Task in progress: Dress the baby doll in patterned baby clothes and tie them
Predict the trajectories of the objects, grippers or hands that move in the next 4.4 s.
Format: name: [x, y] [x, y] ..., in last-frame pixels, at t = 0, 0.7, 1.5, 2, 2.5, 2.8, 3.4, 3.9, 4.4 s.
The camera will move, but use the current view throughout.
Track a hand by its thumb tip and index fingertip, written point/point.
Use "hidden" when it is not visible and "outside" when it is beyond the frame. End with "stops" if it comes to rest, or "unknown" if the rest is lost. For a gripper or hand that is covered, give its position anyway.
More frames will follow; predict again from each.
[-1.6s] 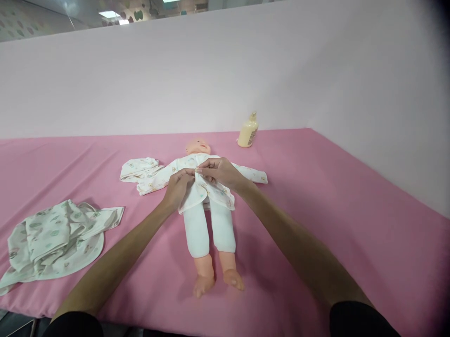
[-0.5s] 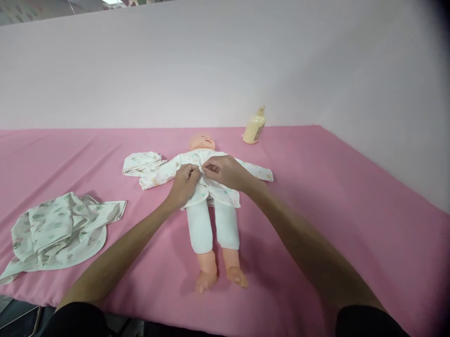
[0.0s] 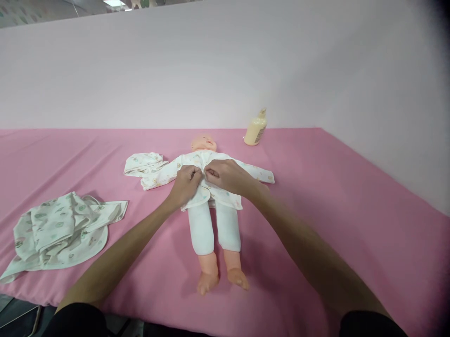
left hand: [199, 172]/[199, 181] [206, 179]/[206, 179] [206, 176]/[212, 178] [209, 175]/[211, 176] [207, 175]/[210, 177] [205, 176]/[210, 179] [204, 174]/[208, 178] [202, 175]/[207, 178] [199, 177]/[200, 180]
right hand: [211, 173]/[212, 180] [205, 170]/[219, 179] [212, 174]/[218, 177] [217, 177]/[217, 183] [216, 175]/[215, 176] [209, 175]/[214, 177] [212, 173]/[213, 180] [206, 172]/[210, 172] [204, 171]/[206, 170]

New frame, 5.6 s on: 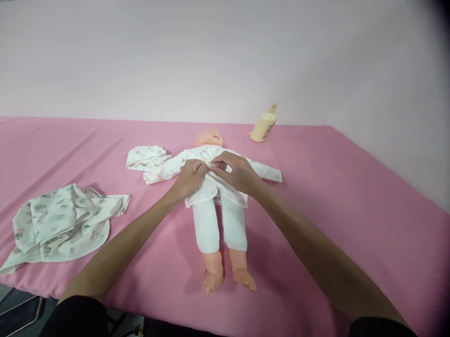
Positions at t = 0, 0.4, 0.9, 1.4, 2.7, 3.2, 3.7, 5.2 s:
left hand: [204, 165]/[200, 176] [204, 164]/[197, 174] [204, 164]/[197, 174] [205, 165]/[198, 174] [208, 172]/[208, 179] [214, 176]/[208, 181] [213, 178]/[208, 182] [211, 175]/[209, 182]
right hand: [212, 169]/[213, 168] [211, 169]/[211, 172] [212, 170]/[208, 170] [212, 170]/[209, 175] [219, 173]/[223, 176] [222, 173]/[224, 178] stops

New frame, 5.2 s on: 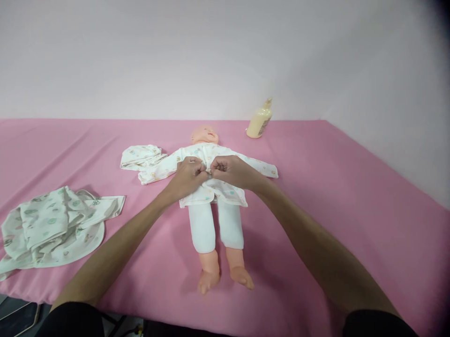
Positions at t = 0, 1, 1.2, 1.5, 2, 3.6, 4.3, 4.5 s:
white patterned baby pants: [141, 156] [141, 156] [141, 156] [141, 156] [141, 156] [137, 145] [219, 219] [238, 218]
left hand: [205, 173]/[203, 180] [209, 179]/[209, 183] [214, 185]/[210, 185] [215, 197]/[206, 189] [203, 197]/[203, 200] [125, 138]/[129, 143] [192, 173]/[205, 157] [221, 182]/[215, 142]
right hand: [216, 174]/[217, 177] [217, 174]/[219, 180] [217, 173]/[216, 176] [216, 174]/[212, 179] [231, 197]/[223, 202] [228, 196]/[219, 190] [263, 142]/[277, 174] [263, 141]/[293, 165]

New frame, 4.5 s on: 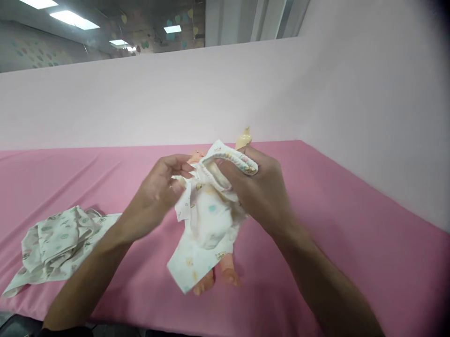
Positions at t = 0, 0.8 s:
white patterned baby pants: [210, 208] [175, 219]
left hand: [192, 182]/[195, 163] [162, 168]/[161, 175]
right hand: [219, 162]/[236, 174] [194, 196]/[191, 175]

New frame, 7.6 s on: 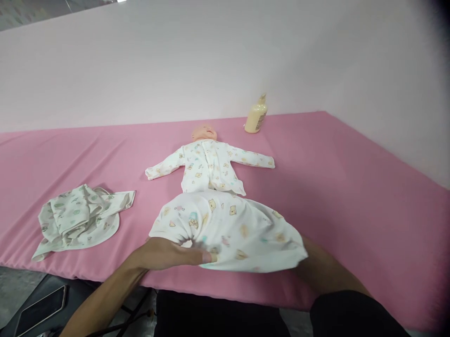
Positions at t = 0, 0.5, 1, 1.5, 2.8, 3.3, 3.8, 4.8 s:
baby doll: [212, 185] [212, 185] [212, 185] [212, 185] [212, 185] [212, 185] [212, 185] [211, 196]
white patterned baby pants: [226, 230] [222, 239] [214, 225] [188, 233] hidden hidden [203, 296] [196, 319]
left hand: [204, 258]/[208, 244] [180, 213]/[193, 212] [191, 224]/[213, 213] [172, 237]/[180, 228] unknown

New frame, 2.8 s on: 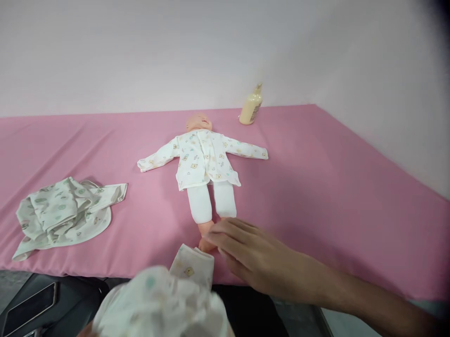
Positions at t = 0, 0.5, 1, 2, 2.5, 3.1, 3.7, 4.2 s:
white patterned baby pants: hidden hidden [202, 285] [194, 307] [201, 285] [205, 269] [200, 259] [203, 257]

